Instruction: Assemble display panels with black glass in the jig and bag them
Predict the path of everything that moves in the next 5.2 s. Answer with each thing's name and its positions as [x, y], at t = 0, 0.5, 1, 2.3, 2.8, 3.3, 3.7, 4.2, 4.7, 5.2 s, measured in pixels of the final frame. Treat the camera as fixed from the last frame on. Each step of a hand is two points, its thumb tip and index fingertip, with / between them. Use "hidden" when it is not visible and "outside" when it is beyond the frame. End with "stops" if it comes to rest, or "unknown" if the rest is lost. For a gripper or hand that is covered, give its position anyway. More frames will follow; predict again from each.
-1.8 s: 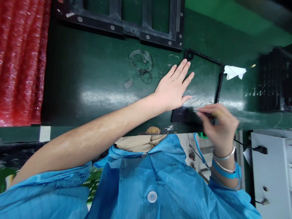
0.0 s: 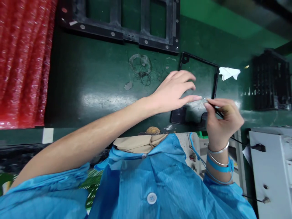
black tweezers: [214, 106] [192, 116] [185, 123] [190, 120] [185, 123] [186, 123] [185, 124] [188, 119] [209, 107] [190, 117]
left hand: [197, 98]/[194, 93] [184, 82]/[177, 91] [186, 97]/[188, 75] [188, 98]/[186, 75] [186, 97]/[186, 75] [188, 98]/[187, 75] [189, 99]/[187, 75] [187, 97]/[189, 74] [196, 97]/[192, 88] [183, 79]/[174, 82]
right hand: [209, 103]/[206, 104] [187, 114]/[185, 115] [180, 120]/[176, 123] [189, 116]/[187, 119] [180, 121]/[177, 124] [182, 120]/[179, 123] [180, 122]/[176, 124] [185, 117]/[181, 120] [203, 103]/[202, 105] [186, 114]/[183, 116]

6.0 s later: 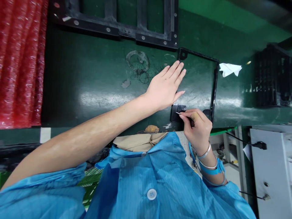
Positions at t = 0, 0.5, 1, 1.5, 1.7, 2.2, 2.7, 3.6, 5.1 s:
black tweezers: [187, 117] [219, 102] [261, 99] [200, 102] [186, 115] [184, 115] [189, 113] [187, 112] [183, 113]
left hand: [183, 92]/[187, 70] [183, 92]/[186, 70] [185, 92]/[188, 75] [181, 88]/[173, 91] [167, 75]/[157, 77] [177, 97]/[176, 98] [176, 99]/[174, 98] [176, 83]/[163, 87] [178, 95]/[176, 94]
right hand: [183, 115]/[179, 119] [211, 99]/[209, 103] [246, 92]/[247, 94] [191, 100]/[189, 101] [182, 112]/[179, 114] [178, 113]/[176, 115] [187, 110]/[183, 114] [182, 109]/[178, 110] [179, 110]/[177, 115]

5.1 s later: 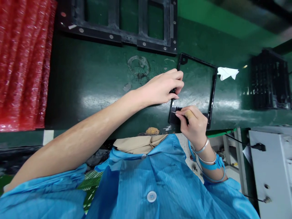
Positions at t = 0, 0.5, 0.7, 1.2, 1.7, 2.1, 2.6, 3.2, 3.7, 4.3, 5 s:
black tweezers: [183, 116] [184, 116] [184, 116] [188, 114] [185, 115] [183, 116] [183, 115] [192, 108] [188, 112] [184, 113] [200, 103]
left hand: [178, 98]/[176, 96] [177, 98]/[176, 96] [177, 98]/[175, 96] [176, 99]/[173, 97] [177, 99]/[174, 97] [178, 98]/[174, 97] [177, 98]/[174, 97] [182, 103]/[177, 100] [181, 98]/[176, 101] [180, 90]/[184, 71] [176, 88]/[185, 73]
right hand: [179, 113]/[177, 118] [180, 115]/[177, 116] [179, 115]/[177, 116] [184, 112]/[180, 114] [180, 114]/[177, 116] [180, 113]/[176, 117] [179, 113]/[176, 117] [187, 106]/[184, 109] [183, 109]/[181, 110] [178, 112]/[176, 114] [196, 98]/[194, 102]

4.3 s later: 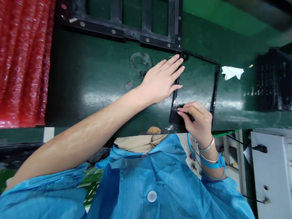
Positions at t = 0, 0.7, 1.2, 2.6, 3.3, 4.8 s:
black rectangular display frame: [195, 90] [194, 90] [195, 91] [194, 91] [196, 91] [195, 96]
black tweezers: [186, 113] [203, 103] [186, 111] [186, 107] [205, 97] [215, 122]
left hand: [182, 89]/[187, 70] [179, 87]/[188, 72] [178, 87]/[187, 71] [178, 86]/[187, 72] [179, 87]/[185, 73] [189, 84]/[183, 93]
right hand: [180, 111]/[178, 114] [199, 97]/[196, 102] [180, 110]/[177, 112] [179, 105]/[178, 107] [198, 93]/[197, 97] [204, 120]/[199, 112]

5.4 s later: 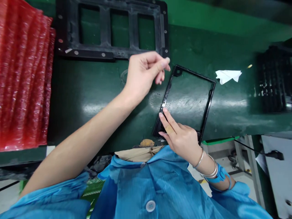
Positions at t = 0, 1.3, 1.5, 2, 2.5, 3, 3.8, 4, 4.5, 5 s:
black tweezers: hidden [178, 128] [177, 130] [175, 128] [210, 117] [177, 125] [193, 117] [179, 124] [178, 121] [213, 106]
left hand: [179, 58]/[170, 72] [169, 139]/[173, 103] [168, 141]/[173, 102] [169, 141]/[174, 104] [170, 136]/[175, 103] stops
right hand: [161, 131]/[159, 116] [175, 126]/[169, 119] [173, 128]/[169, 121] [175, 127]/[168, 124] [204, 112]/[200, 112] [173, 123]/[170, 122] [186, 114]/[182, 116] [176, 121]/[173, 121] [175, 118]/[173, 122] [200, 103]/[198, 105]

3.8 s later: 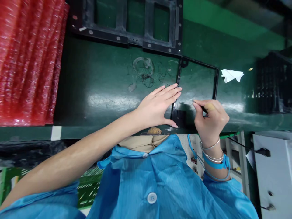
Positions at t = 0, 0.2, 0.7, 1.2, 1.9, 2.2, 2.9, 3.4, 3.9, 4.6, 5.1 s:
black tweezers: [201, 107] [186, 114] [186, 111] [220, 98] [207, 99] [184, 107] [187, 110] [214, 101] [195, 97] [183, 101] [193, 97]
right hand: [194, 105]/[190, 107] [184, 111]/[180, 111] [183, 108]/[180, 112] [207, 95]/[205, 97] [201, 99]/[197, 99] [181, 107]/[178, 107] [178, 104]/[175, 110] [205, 97]/[202, 100] [186, 95]/[185, 98] [178, 99]/[177, 102] [187, 93]/[186, 99]

